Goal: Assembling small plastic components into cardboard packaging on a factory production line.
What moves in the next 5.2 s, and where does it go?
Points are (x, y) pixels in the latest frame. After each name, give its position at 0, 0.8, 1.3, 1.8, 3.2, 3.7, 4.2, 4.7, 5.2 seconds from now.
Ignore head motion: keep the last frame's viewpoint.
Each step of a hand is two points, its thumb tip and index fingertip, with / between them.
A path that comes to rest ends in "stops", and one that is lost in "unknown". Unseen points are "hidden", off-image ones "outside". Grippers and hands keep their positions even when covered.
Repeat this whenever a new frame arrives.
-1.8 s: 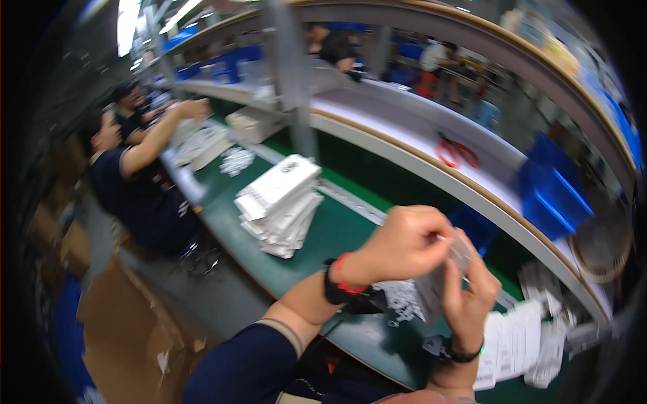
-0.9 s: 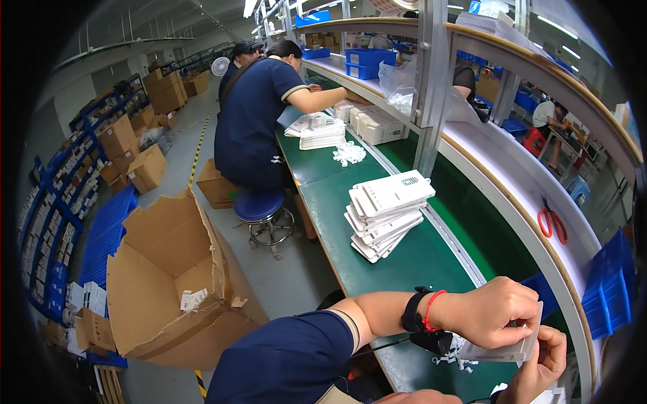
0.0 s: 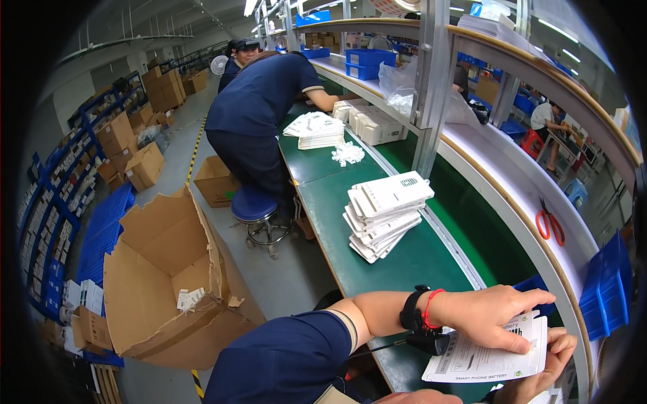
white battery packaging box: (488, 353) (496, 346) (520, 304) (509, 315) (509, 338) (519, 335) (538, 328) (535, 322) (523, 338)
left hand: (517, 353)/(548, 298) (521, 349)/(549, 294) (535, 299)/(544, 267) (501, 303)/(562, 249) (489, 361)/(552, 331) (523, 344)/(540, 329) (531, 341)/(502, 338) (535, 329)/(516, 329) (523, 343)/(507, 336)
right hand: (536, 356)/(553, 349) (541, 347)/(554, 342) (538, 325)/(537, 315) (513, 337)/(507, 319) (513, 361)/(520, 332) (515, 364)/(511, 360) (540, 349)/(529, 356) (524, 347)/(511, 355) (518, 354)/(516, 347)

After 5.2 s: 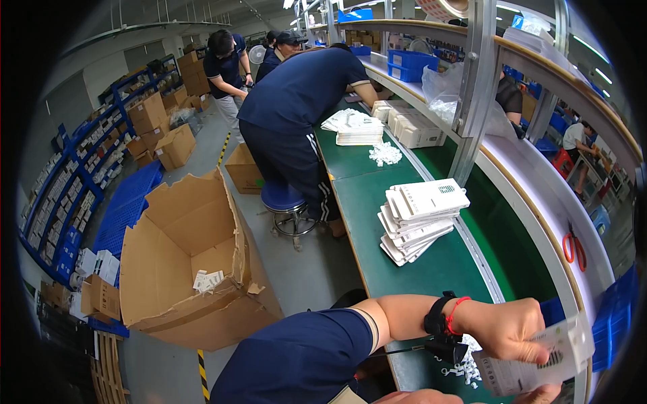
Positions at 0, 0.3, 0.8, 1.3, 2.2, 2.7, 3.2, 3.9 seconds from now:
white battery packaging box: (536, 359) (533, 362) (548, 330) (554, 332) (541, 326) (547, 333) (549, 314) (481, 213)
left hand: (536, 362)/(522, 354) (533, 370)/(519, 352) (526, 359)/(578, 287) (529, 355)/(580, 299) (529, 347)/(572, 339) (517, 346)/(567, 303) (524, 330)/(563, 282) (478, 239)/(492, 188)
right hand: (528, 374)/(527, 367) (554, 372)/(554, 362) (550, 347)/(555, 336) (568, 355)/(578, 331) (556, 348)/(563, 345) (563, 348)/(566, 340) (549, 335)/(570, 316) (570, 336)/(592, 316)

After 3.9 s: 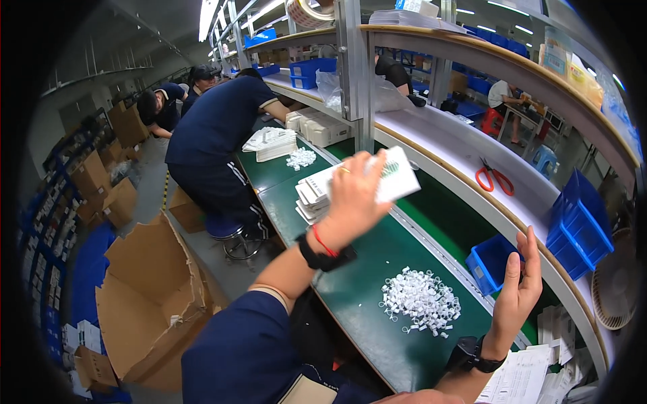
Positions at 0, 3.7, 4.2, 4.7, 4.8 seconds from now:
white battery packaging box: (384, 179) (333, 176) stops
left hand: (389, 202)/(384, 153) (366, 305)/(368, 288) (364, 306)/(368, 289) (367, 308)/(369, 289) (370, 311)/(373, 292)

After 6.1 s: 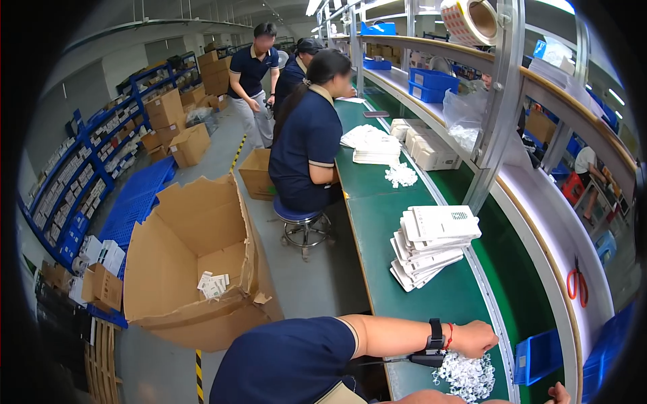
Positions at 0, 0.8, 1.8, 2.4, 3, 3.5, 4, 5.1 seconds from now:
small white plastic hook: hidden (494, 336) (500, 333) (502, 336) hidden hidden hidden (543, 362)
left hand: (481, 348)/(483, 348) (491, 342)/(493, 337) (496, 334)/(501, 333) (498, 340)/(502, 339) (503, 342)/(506, 341) (502, 340)/(505, 340) (501, 334)/(504, 333) (537, 362)/(542, 359)
right hand: (550, 399)/(564, 380) (555, 403)/(561, 386) (555, 395)/(554, 401) outside outside outside unknown

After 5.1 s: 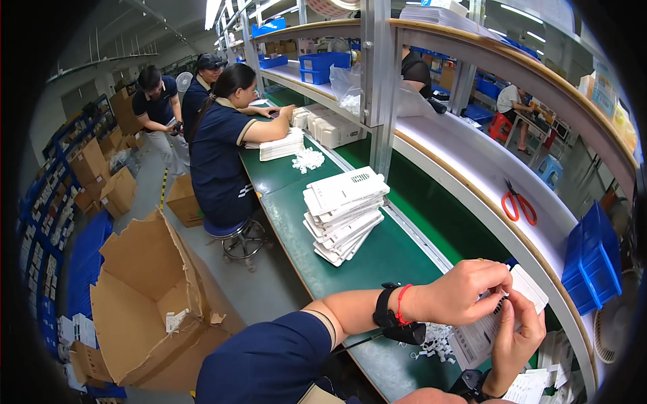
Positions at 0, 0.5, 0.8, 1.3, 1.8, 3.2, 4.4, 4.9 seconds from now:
white battery packaging box: (493, 321) (488, 325) (489, 325) (489, 326) (488, 323) (488, 312) (476, 303) (480, 315)
small white plastic hook: (502, 294) (504, 297) (504, 299) (507, 300) (507, 299) (491, 273) hidden hidden
left hand: (497, 296)/(501, 292) (496, 307)/(499, 302) (500, 308)/(504, 299) (502, 310)/(500, 301) (500, 308)/(499, 299) (490, 274)/(489, 273) (489, 284)/(489, 281) (485, 317)/(489, 311)
right hand: (510, 305)/(512, 293) (506, 308)/(511, 292) (510, 308)/(515, 294) (513, 308)/(516, 297) (513, 307)/(515, 296) (499, 301)/(506, 278) (481, 317)/(502, 286) (492, 326)/(498, 323)

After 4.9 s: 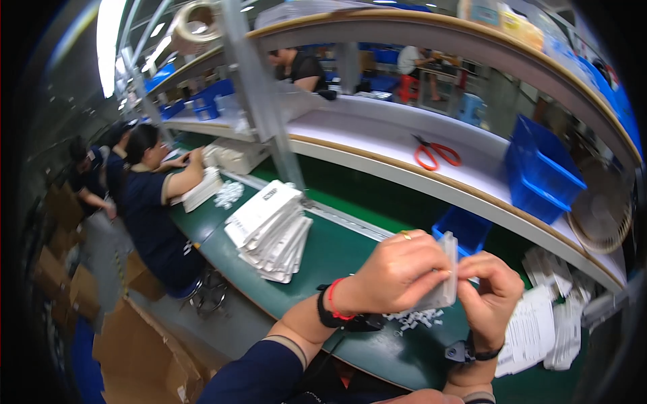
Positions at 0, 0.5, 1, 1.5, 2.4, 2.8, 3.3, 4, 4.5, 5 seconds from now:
white battery packaging box: (440, 275) (442, 297) (437, 300) (436, 278) (424, 271) (424, 270) (463, 252) (469, 276) (447, 286) (437, 274)
small white plastic hook: hidden hidden hidden hidden hidden hidden hidden hidden (471, 248) (452, 231)
left hand: (445, 274)/(447, 268) (464, 306)/(462, 268) (465, 305)/(460, 247) (459, 274)/(438, 234) (376, 316)/(467, 232) (389, 301)/(466, 229) (452, 282)/(459, 253) (456, 308)/(439, 295) (440, 293)/(408, 292) (422, 277)/(409, 280)
right hand: (459, 280)/(463, 275) (463, 284)/(489, 285) (474, 278)/(493, 283) (476, 265)/(479, 259) (443, 285)/(433, 270) (444, 290)/(435, 271) (469, 277)/(465, 295) (491, 285)/(480, 280) (465, 301)/(468, 266) (428, 320)/(431, 275)

